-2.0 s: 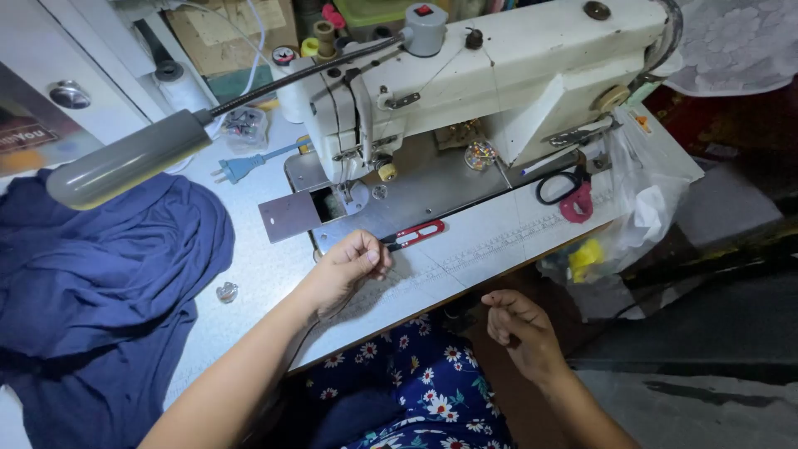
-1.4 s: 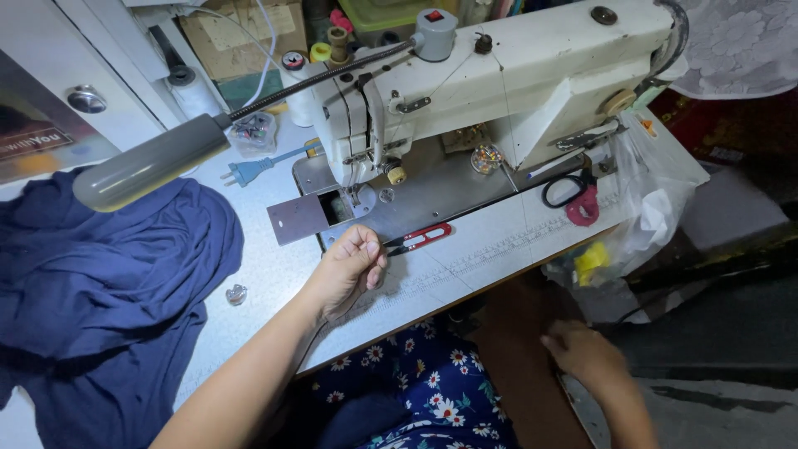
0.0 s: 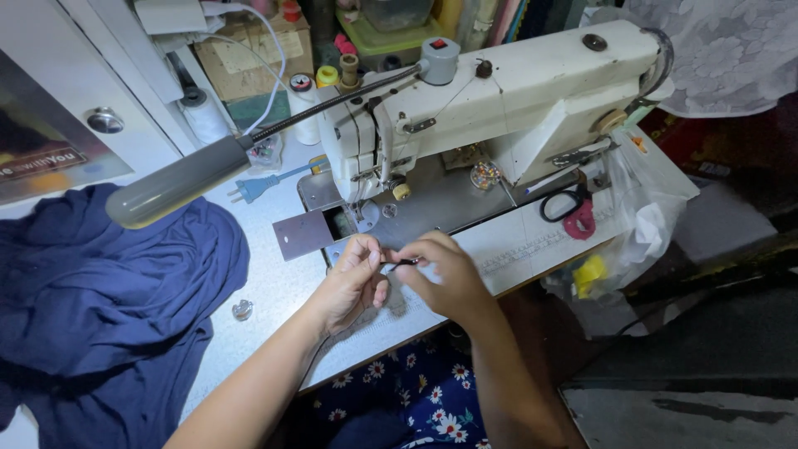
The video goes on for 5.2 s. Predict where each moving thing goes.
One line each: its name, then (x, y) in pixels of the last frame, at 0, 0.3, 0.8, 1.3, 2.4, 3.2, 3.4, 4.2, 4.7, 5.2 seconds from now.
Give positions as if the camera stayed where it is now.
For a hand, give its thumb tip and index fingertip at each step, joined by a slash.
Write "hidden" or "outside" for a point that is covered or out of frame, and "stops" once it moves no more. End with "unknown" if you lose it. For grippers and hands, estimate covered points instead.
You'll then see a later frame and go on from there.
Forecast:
left hand: (379, 250)/(378, 252) (380, 250)/(378, 252) (392, 270)/(396, 266) (393, 272)/(400, 269) (383, 267)/(383, 268) (382, 284)/(386, 276) (374, 266)/(372, 247) (362, 258)/(337, 203) (367, 272)/(376, 247) (362, 269)/(378, 273)
right hand: (405, 273)/(402, 258) (380, 268)/(384, 268) (424, 211)/(422, 219) (450, 196)/(445, 207) (366, 203)/(366, 218) (360, 204)/(358, 217) (357, 207)/(354, 221) (393, 294)/(382, 304) (437, 216)/(431, 218) (434, 218)/(430, 220)

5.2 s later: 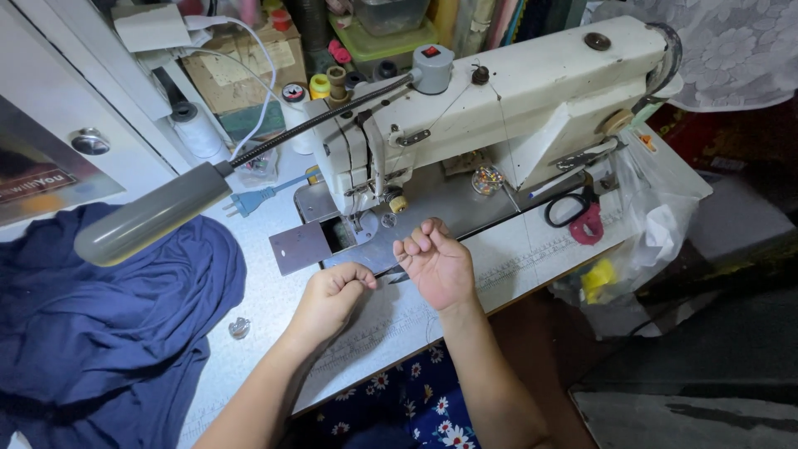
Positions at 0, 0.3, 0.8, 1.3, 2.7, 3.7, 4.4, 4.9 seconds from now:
red thread snips with black blades: (400, 276) (400, 276) (400, 276) (400, 276) (400, 276) (418, 280) (393, 338) (331, 351)
small round metal bobbin: hidden hidden hidden (316, 312) (272, 339) (251, 336) (245, 346) (249, 345)
left hand: (360, 282)/(376, 285) (342, 280)/(362, 279) (351, 340)/(362, 339) (313, 365)/(310, 340) (274, 350)/(264, 330) (242, 349)/(241, 332) (237, 359)/(234, 341) (241, 357)/(239, 340)
right hand: (433, 226)/(429, 229) (477, 217)/(472, 218) (469, 300)/(463, 313) outside (428, 421)/(419, 434) (439, 270)/(424, 259) (395, 339)/(397, 314) (331, 348)/(356, 342)

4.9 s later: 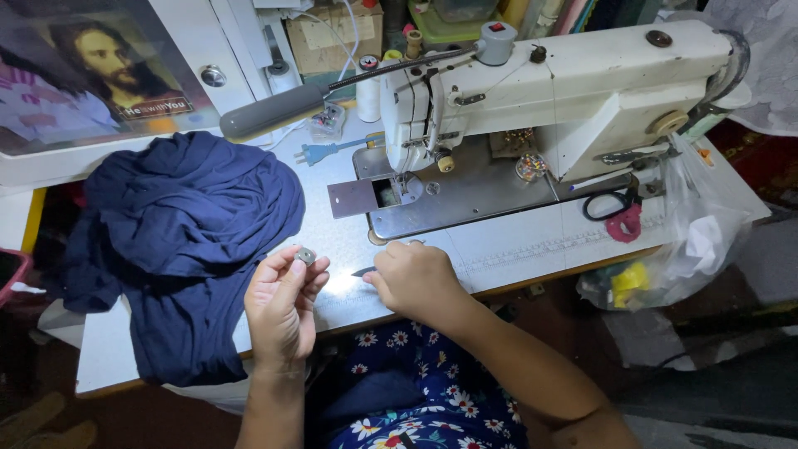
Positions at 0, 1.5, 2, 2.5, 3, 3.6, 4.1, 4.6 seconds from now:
red thread snips with black blades: (370, 273) (515, 229) stops
small round metal bobbin: (305, 256) (411, 264) (404, 262) stops
left hand: (299, 262)/(298, 250) (410, 268)/(412, 263) (390, 278)/(398, 254) (344, 295)/(345, 259) (324, 305)/(332, 283) (330, 278)/(331, 264) (350, 288)/(344, 256) (292, 296)/(294, 274)
right hand: (370, 274)/(391, 275) outside (777, 156)/(776, 152) (463, 348)/(461, 351) (444, 356)/(434, 371) (395, 271)/(393, 274) (426, 237)/(404, 244) (475, 272)/(465, 257)

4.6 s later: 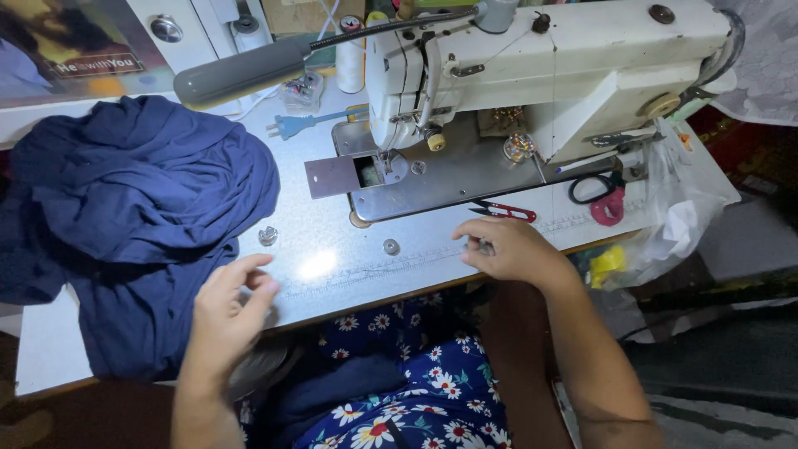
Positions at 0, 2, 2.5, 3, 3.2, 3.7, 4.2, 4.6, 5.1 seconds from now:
small round metal bobbin: (390, 247) (390, 247) (390, 247) (366, 245) (354, 244) (320, 227) (358, 245) hidden hidden
right hand: (466, 257)/(456, 241) (464, 249)/(452, 223) (497, 244)/(496, 231) (393, 254)/(395, 259) (362, 247)/(347, 243) (326, 224)/(313, 210) (359, 252)/(355, 236) (368, 271)/(369, 278) (327, 268)/(320, 262)

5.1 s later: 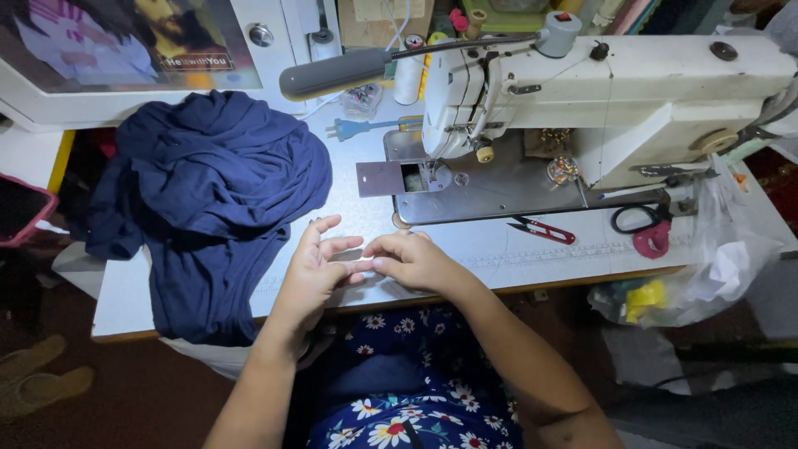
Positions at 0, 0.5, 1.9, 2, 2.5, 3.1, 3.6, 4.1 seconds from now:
left hand: (351, 269)/(339, 220) (350, 269)/(339, 222) (341, 246)/(341, 220) (339, 241)/(342, 221) (357, 271)/(356, 269) (330, 276)/(331, 283) (335, 278)/(342, 290) (346, 266)/(352, 275)
right hand: (371, 262)/(365, 256) (367, 263)/(368, 259) (357, 275)/(356, 267) (357, 272)/(361, 267) (363, 260)/(370, 262) (404, 294)/(410, 294) (442, 322)/(442, 324) (362, 275)/(356, 271)

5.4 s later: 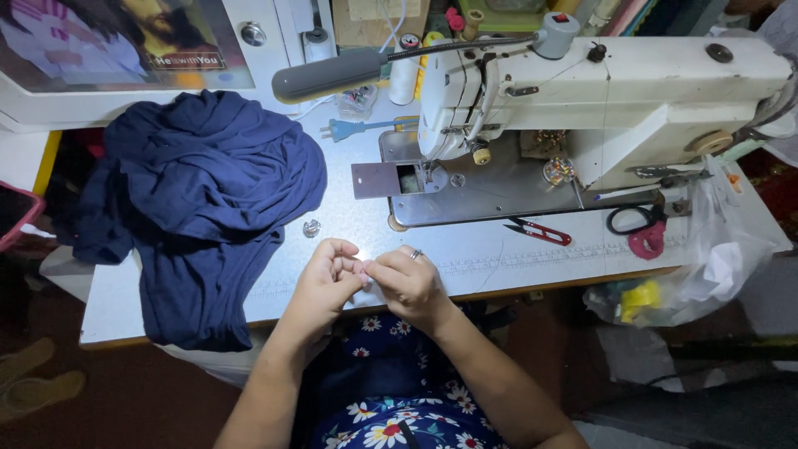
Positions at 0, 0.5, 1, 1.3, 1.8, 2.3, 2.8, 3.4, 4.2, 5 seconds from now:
red thread snips with black blades: (540, 232) (540, 232) (540, 232) (540, 232) (540, 232) (540, 232) (540, 232) (540, 232) (564, 242) (405, 282)
left hand: (366, 281)/(357, 254) (364, 278)/(354, 256) (362, 274)/(359, 248) (362, 275)/(354, 250) (327, 268)/(337, 248) (356, 273)/(354, 277) (330, 261)/(333, 261) (338, 261)/(341, 261) (330, 264)/(333, 267) (356, 262)/(356, 265)
right hand: (370, 268)/(361, 272) (368, 266)/(365, 266) (371, 267)/(370, 268) (372, 267)/(369, 269) (375, 267)/(371, 269) (375, 268)/(370, 268) (374, 268)/(370, 269) (518, 230)/(506, 215) (551, 254)/(564, 234) (400, 282)/(428, 288)

